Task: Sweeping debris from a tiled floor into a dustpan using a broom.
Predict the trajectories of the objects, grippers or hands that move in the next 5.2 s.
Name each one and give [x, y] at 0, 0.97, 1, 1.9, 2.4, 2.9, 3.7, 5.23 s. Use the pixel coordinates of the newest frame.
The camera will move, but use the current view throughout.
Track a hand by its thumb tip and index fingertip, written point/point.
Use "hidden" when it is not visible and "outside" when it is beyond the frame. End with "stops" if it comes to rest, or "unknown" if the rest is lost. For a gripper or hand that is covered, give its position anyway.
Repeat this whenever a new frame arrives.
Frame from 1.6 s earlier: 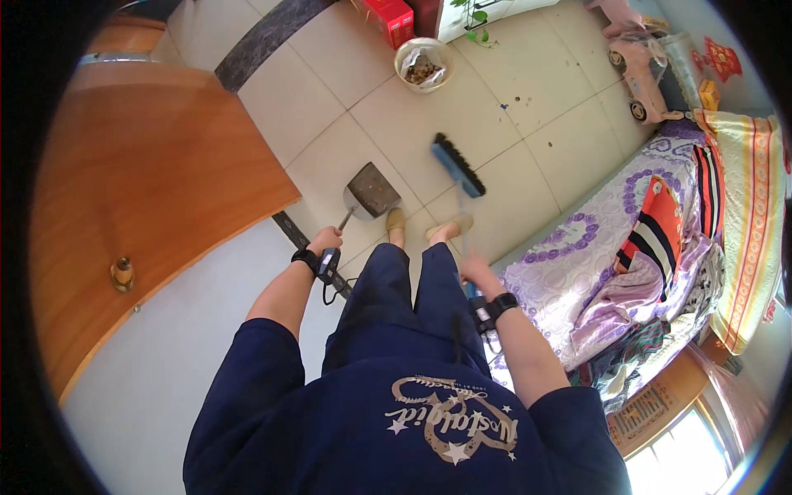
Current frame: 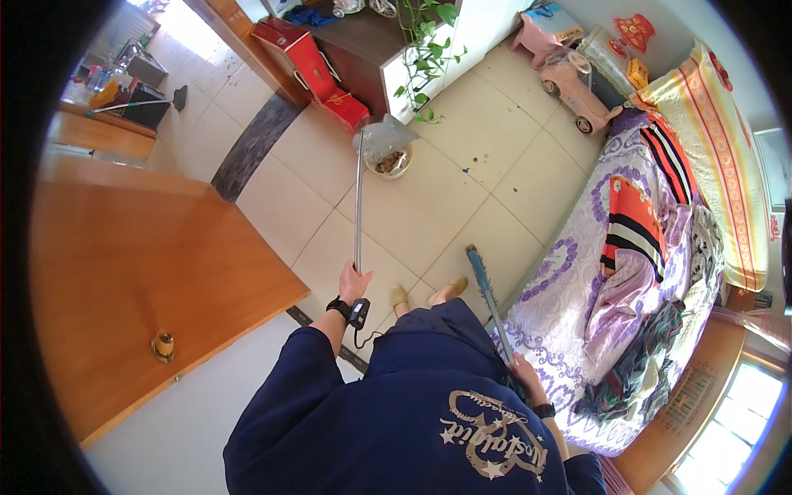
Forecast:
blue broom with metal handle: [480, 275] [380, 277] [375, 287] [493, 179] [562, 184] [526, 143] [543, 110] [525, 36]
long-handled metal dustpan: [381, 140] [336, 232] [333, 234] [447, 175] [485, 142] [479, 137] [477, 136] [472, 130]
left hand: [371, 272]/[356, 269] [340, 372]/[348, 370] [341, 376]/[349, 374] [389, 263]/[394, 275] [457, 152]/[453, 158] [461, 145]/[456, 151] [460, 172]/[456, 169] [466, 170]/[461, 167]
right hand: [508, 364]/[513, 349] [444, 324]/[444, 320] [434, 327]/[436, 325] [540, 252]/[537, 241] [548, 219]/[547, 221] [543, 219]/[544, 215] [559, 170]/[558, 161] [530, 63]/[529, 62]

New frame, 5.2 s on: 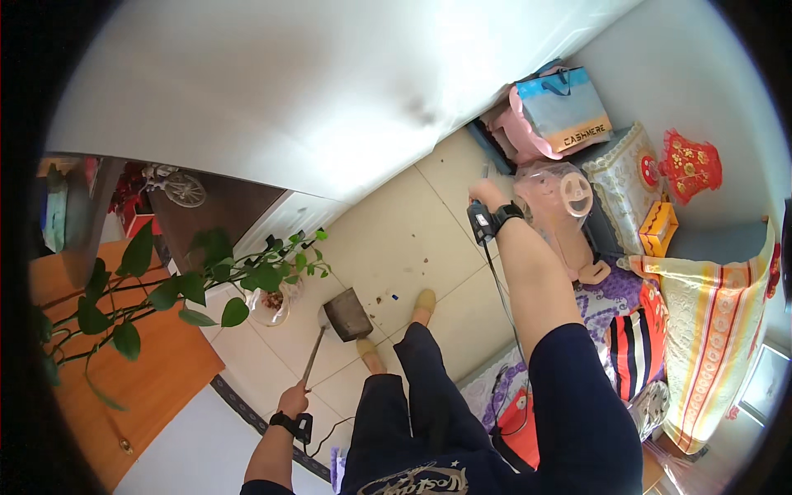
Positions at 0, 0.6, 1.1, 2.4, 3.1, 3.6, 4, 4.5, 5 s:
blue broom with metal handle: [489, 150] [444, 241] [484, 151] [371, 301] [355, 351] [488, 316] [445, 338] [386, 342] [332, 377]
long-handled metal dustpan: [344, 316] [339, 323] [343, 315] [330, 342] [335, 352] [344, 363] [336, 389] [305, 395] [297, 391]
left hand: [304, 394]/[306, 382] [298, 387]/[300, 380] [301, 391]/[303, 380] [305, 388]/[307, 384] [309, 385]/[308, 382] [299, 425]/[303, 419] [298, 450]/[299, 444] [279, 433]/[282, 430] [275, 421]/[278, 419]
right hand: [475, 207]/[475, 205] [517, 339]/[514, 313] [494, 219]/[492, 216] [464, 393]/[459, 369] [389, 434]/[394, 411] [490, 408]/[500, 387] [432, 416]/[441, 397] [412, 433]/[420, 411] [385, 460]/[385, 441]

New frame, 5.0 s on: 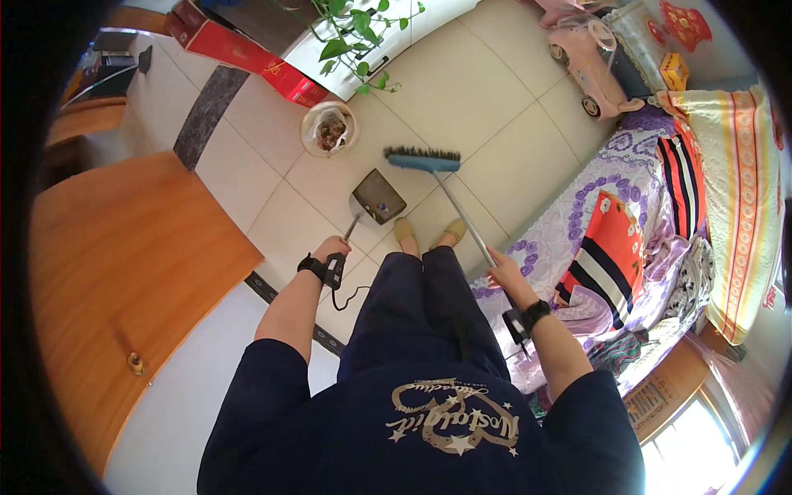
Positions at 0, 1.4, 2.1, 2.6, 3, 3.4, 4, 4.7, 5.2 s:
blue broom with metal handle: [424, 162] [374, 190] [444, 185] [501, 220] [479, 205] [470, 188] [370, 157] [429, 161] [579, 160]
long-handled metal dustpan: [376, 199] [355, 246] [324, 241] [276, 156] [288, 137] [297, 140] [284, 142] [310, 131] [457, 157]
left hand: [345, 249]/[348, 248] [347, 305]/[349, 300] [334, 338]/[345, 342] [339, 291]/[332, 292] [343, 272]/[325, 267] [337, 278]/[318, 273] [333, 294]/[315, 289] [316, 308]/[301, 305] [362, 281]/[360, 285]
right hand: [491, 270]/[488, 244] [435, 258]/[427, 240] [517, 272]/[513, 248] [550, 296]/[550, 274] [541, 300]/[538, 280] [536, 291]/[536, 265] [495, 265]/[491, 231] [500, 284]/[503, 253] [556, 232]/[557, 231]

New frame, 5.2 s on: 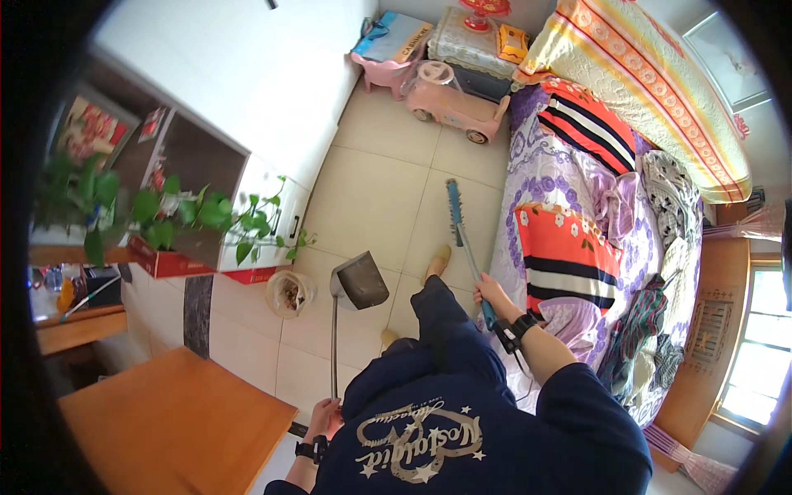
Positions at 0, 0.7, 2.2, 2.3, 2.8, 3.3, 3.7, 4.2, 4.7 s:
blue broom with metal handle: [455, 213] [519, 123] [437, 106] [413, 109] [367, 77] [370, 150] [422, 216] [494, 195] [400, 247]
long-handled metal dustpan: [358, 282] [434, 154] [346, 152] [346, 152] [340, 152] [342, 170] [357, 207] [376, 239] [348, 268]
left hand: [337, 401]/[338, 403] [392, 186]/[388, 195] [319, 179]/[313, 186] [321, 179]/[314, 186] [321, 182]/[316, 190] [316, 208]/[313, 219] [325, 265]/[322, 258] [326, 282]/[329, 275] [309, 310]/[314, 306]
right hand: [473, 283]/[475, 281] [503, 165]/[501, 165] [427, 153]/[433, 151] [415, 157]/[419, 155] [388, 119]/[391, 111] [429, 204]/[419, 191] [481, 291]/[472, 272] [481, 275]/[481, 262] [434, 341]/[442, 325]

